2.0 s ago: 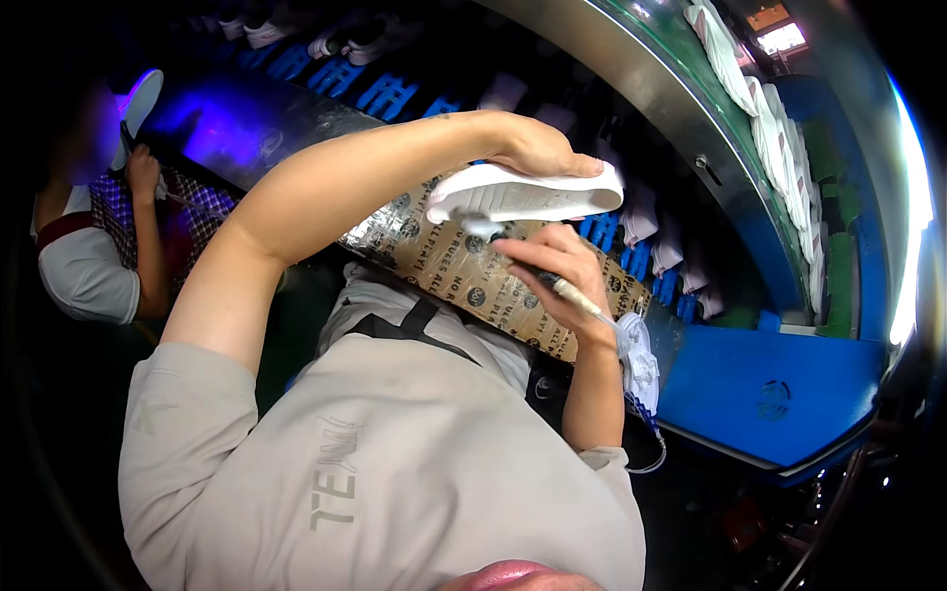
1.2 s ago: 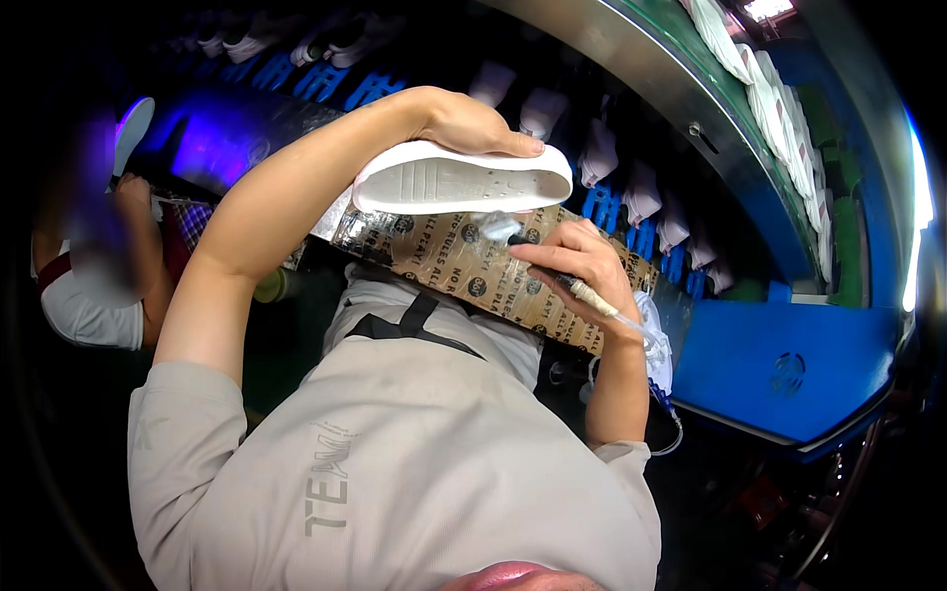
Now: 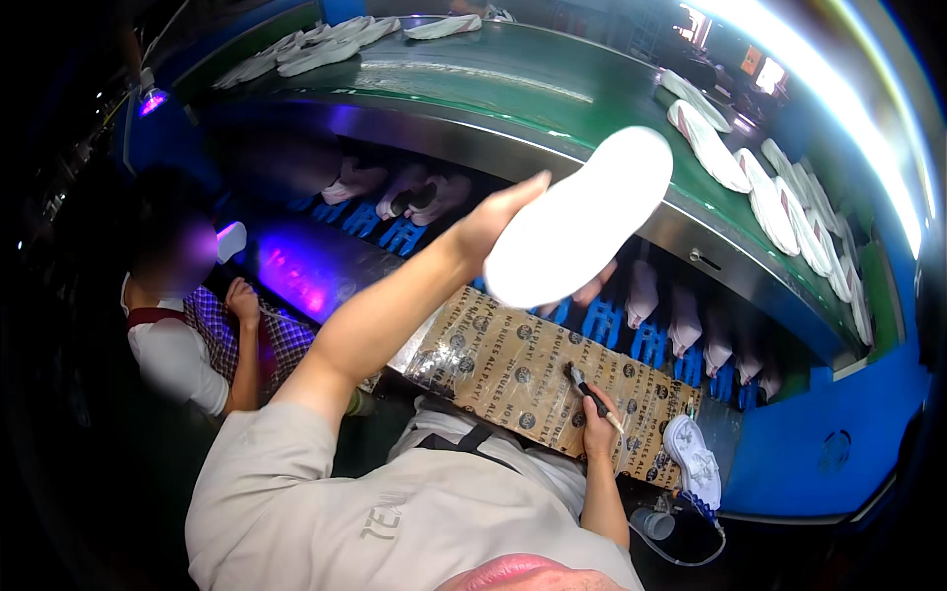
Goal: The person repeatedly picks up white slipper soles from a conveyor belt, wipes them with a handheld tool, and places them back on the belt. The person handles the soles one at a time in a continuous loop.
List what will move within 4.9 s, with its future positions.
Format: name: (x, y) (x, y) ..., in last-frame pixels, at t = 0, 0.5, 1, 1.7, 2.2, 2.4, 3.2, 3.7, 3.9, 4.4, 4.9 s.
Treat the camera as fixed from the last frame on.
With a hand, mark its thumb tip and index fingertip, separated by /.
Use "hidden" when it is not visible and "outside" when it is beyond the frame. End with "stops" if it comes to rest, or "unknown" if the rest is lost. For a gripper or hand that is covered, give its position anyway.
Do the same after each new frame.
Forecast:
black glue brush with hose: (595, 397) (592, 400) (593, 409) (588, 406) (596, 394) (602, 397) (525, 391) (528, 398) (544, 385) (566, 386) (577, 402)
white slipper sole: (579, 219) (642, 81) (642, 81) (642, 81) hidden hidden hidden hidden hidden hidden hidden
white slipper sole: hidden hidden hidden (337, 56) (445, 79) (463, 170) (492, 367) (489, 331) (486, 313) (547, 286) (561, 339)
left hand: (546, 171)/(614, 220) (457, 78)/(429, 63) (328, 62)/(329, 43) (346, 61)/(324, 44) (424, 87)/(414, 71) (395, 131)/(445, 121) (481, 312)/(524, 319) (477, 274)/(530, 289) (471, 254)/(530, 271) (553, 222)/(588, 254) (629, 303)/(602, 316)
right hand: (587, 398)/(589, 388) (585, 401)/(588, 389) (585, 411)/(589, 398) (579, 406)/(583, 389) (590, 396)/(593, 382) (592, 397)/(595, 382) (511, 394)/(506, 374) (511, 393)/(505, 377) (521, 389)/(523, 366) (541, 403)/(537, 377) (548, 413)/(540, 391)

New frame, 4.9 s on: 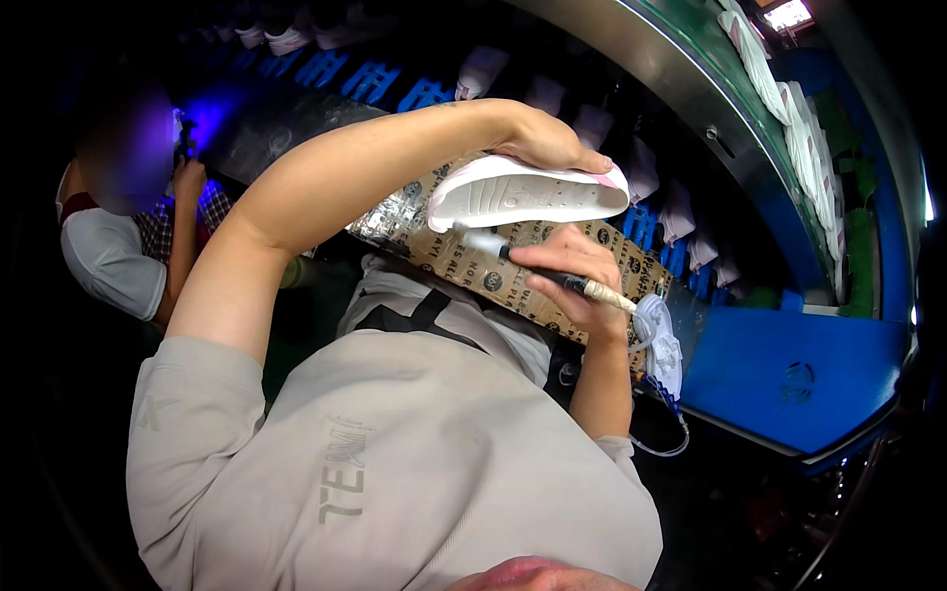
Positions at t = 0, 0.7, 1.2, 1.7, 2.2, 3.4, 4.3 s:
black glue brush with hose: (550, 272) (552, 273) (570, 261) (550, 227) (638, 258) (535, 268) (538, 250)
white slipper sole: (528, 194) (482, 189) (456, 182) (469, 190) outside (689, 15) (689, 15)
left hand: (623, 171)/(585, 178) (570, 169)/(538, 171) (536, 154)/(505, 158) (513, 125)/(530, 156) outside outside outside
right hand: (516, 279)/(509, 254) (529, 282)/(514, 259) (544, 269)/(534, 245) (522, 227)/(529, 199) (626, 262)/(641, 237) (527, 274)/(535, 255) (530, 250)/(535, 233)

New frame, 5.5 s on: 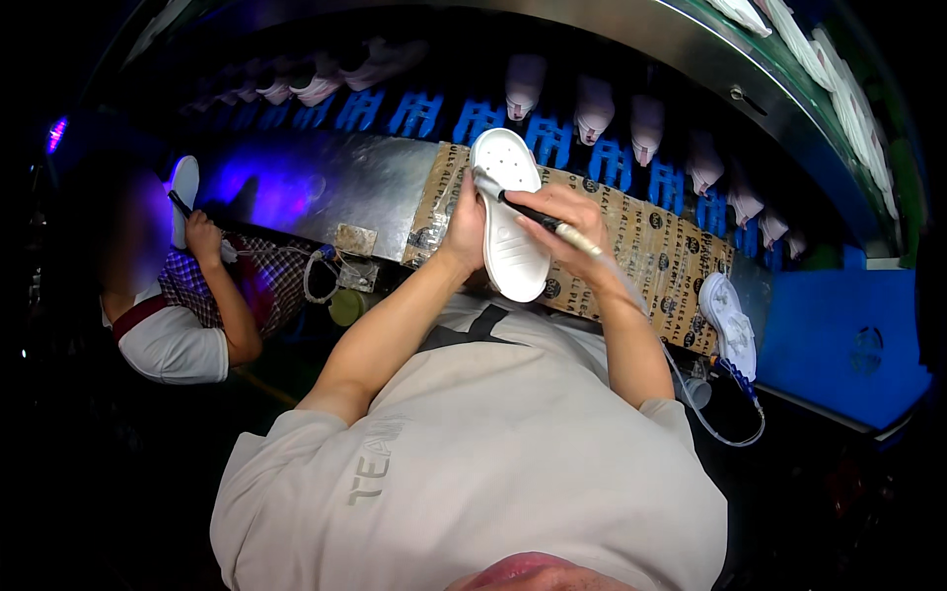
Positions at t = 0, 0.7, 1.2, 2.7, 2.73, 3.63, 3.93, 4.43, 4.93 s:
black glue brush with hose: (540, 217) (543, 229) (566, 249) (592, 253) (598, 246) (604, 219) (634, 245) (628, 242) (621, 239)
white slipper sole: (511, 216) (487, 176) (498, 128) (488, 194) (488, 194) (451, 180) (471, 226) outside outside
left hand: (469, 168)/(522, 165) (443, 126)/(509, 122) (451, 63)/(536, 72) (543, 144)/(525, 167) (541, 144)/(524, 168) (427, 165)/(471, 157) (445, 209)/(494, 211) outside outside
right hand: (524, 217)/(518, 193) (517, 250)/(510, 223) (538, 271)/(526, 245) (568, 268)/(557, 242) (570, 263)/(561, 237) (589, 225)/(588, 201) (622, 242)/(628, 227) (618, 240)/(621, 224) (611, 238)/(617, 219)

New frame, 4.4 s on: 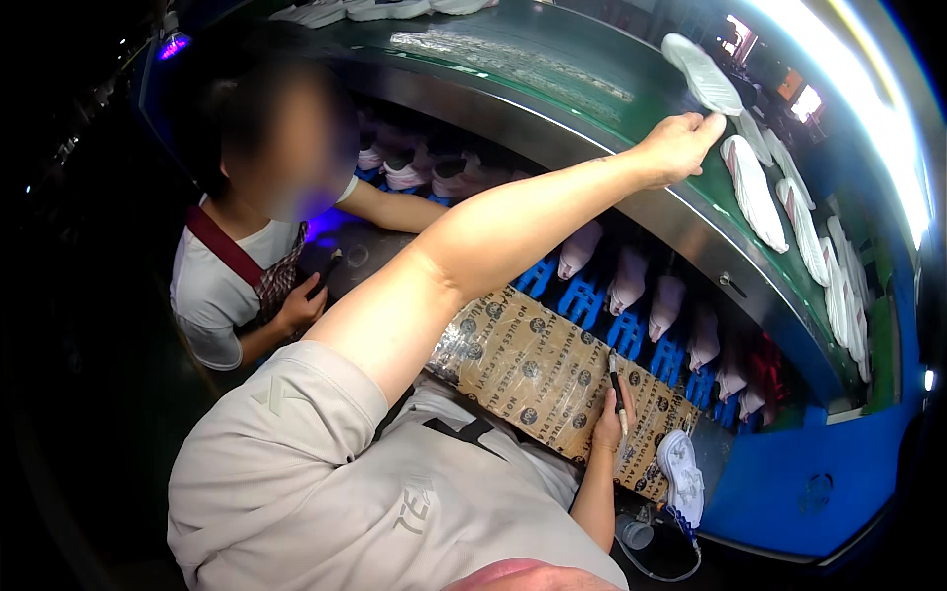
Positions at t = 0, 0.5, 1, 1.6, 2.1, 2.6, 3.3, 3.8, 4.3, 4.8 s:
black glue brush with hose: (618, 394) (614, 391) (600, 384) (607, 382) (616, 380) (615, 382) (613, 399) (608, 403) (612, 390) (630, 404)
white slipper sole: (701, 74) (737, 102) stops
white slipper sole: hidden hidden hidden hidden hidden hidden hidden outside (428, 22) (482, 277)
left hand: (716, 112)/(716, 124) (714, 189)/(695, 155) (687, 163)/(681, 136) (677, 113)/(671, 104) unknown

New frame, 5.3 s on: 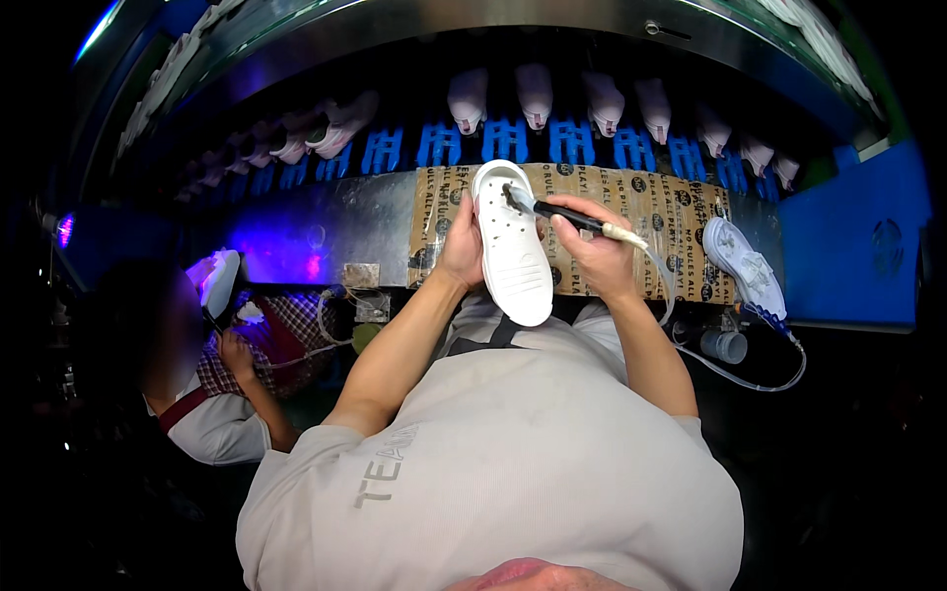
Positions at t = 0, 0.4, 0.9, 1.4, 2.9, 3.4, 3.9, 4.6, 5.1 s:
black glue brush with hose: (574, 217) (542, 246) (548, 259) (561, 273) (625, 236) (636, 224) (609, 240) (606, 225) (623, 217)
white slipper sole: (512, 242) (502, 224) (473, 184) (533, 166) (475, 176) outside stops
white slipper sole: hidden hidden hidden hidden hidden hidden outside (284, 10) (426, 152)
left hand: (464, 191)/(520, 188) (451, 171)/(510, 166) (415, 122)/(491, 117) (519, 86)/(555, 121) (513, 94)/(513, 123) outside (237, 3)/outside outside (397, 117)/(425, 106)
right hand: (553, 223)/(550, 204) (521, 250)/(512, 227) (519, 290)/(509, 263) (540, 299)/(523, 275) (602, 247)/(598, 217) (626, 229)/(627, 207) (597, 235)/(600, 217) (594, 222)/(597, 206) (611, 218)/(607, 198)

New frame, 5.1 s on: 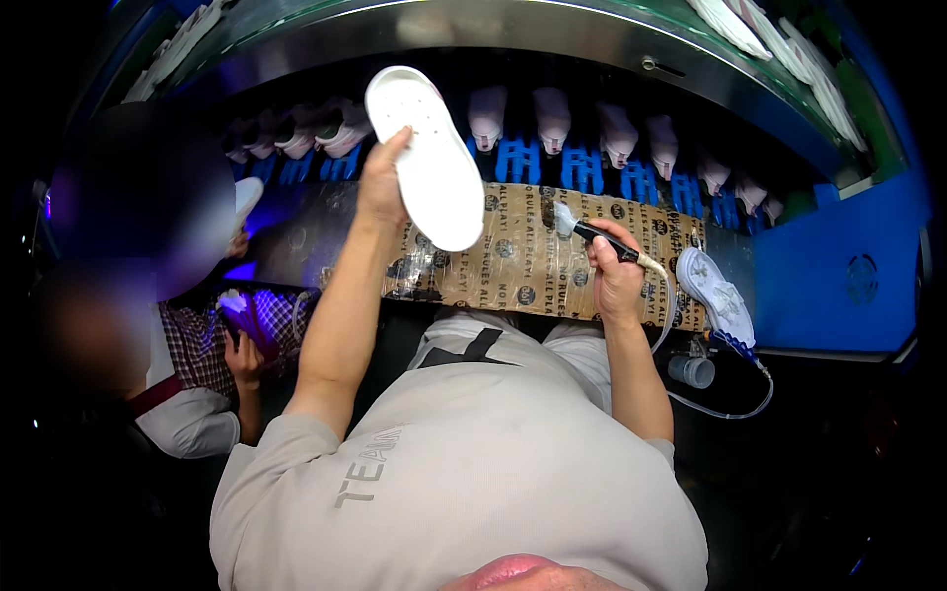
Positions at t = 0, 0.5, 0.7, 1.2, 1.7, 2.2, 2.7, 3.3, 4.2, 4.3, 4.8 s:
black glue brush with hose: (604, 239) (528, 242) (533, 240) (521, 265) (541, 273) (555, 287) (564, 295) (585, 280) (603, 233) (605, 236) (607, 246)
white slipper sole: (426, 158) (500, 247) (495, 242) (468, 210) (481, 159) (539, 209) (515, 230) (479, 229) (438, 227) (440, 237) outside
left hand: (404, 122)/(431, 114) (456, 195)/(512, 193) (449, 186)/(504, 183) (418, 155)/(486, 149) (430, 85)/(521, 100) (603, 154)/(582, 173) (586, 183)/(559, 189) (545, 185)/(523, 191) (412, 229)/(450, 213) (418, 236)/(457, 225) outside
right hand: (593, 239)/(591, 221) (513, 244)/(505, 220) (511, 252)/(503, 228) (495, 282)/(485, 259) (515, 302)/(502, 279) (532, 303)/(512, 279) (544, 302)/(525, 282) (567, 291)/(550, 268) (591, 233)/(591, 216) (595, 238)/(596, 224) (597, 243)/(598, 230)

